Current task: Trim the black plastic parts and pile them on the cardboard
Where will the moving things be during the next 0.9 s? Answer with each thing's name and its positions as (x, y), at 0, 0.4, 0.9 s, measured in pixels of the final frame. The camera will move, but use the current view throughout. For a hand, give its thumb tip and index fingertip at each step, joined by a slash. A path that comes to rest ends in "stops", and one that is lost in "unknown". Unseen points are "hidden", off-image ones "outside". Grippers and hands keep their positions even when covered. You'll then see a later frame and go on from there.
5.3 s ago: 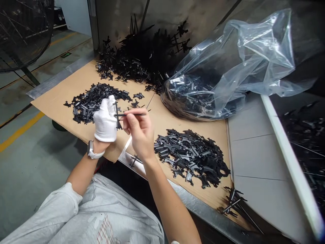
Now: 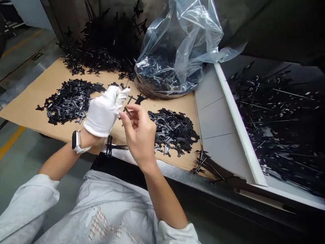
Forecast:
black plastic sprue: (129, 105) (134, 113) (120, 120)
left hand: (124, 88)/(118, 95) (107, 96)/(110, 104) (112, 116)/(110, 114)
right hand: (124, 114)/(126, 111) (140, 106)/(135, 112) (125, 118)/(126, 123)

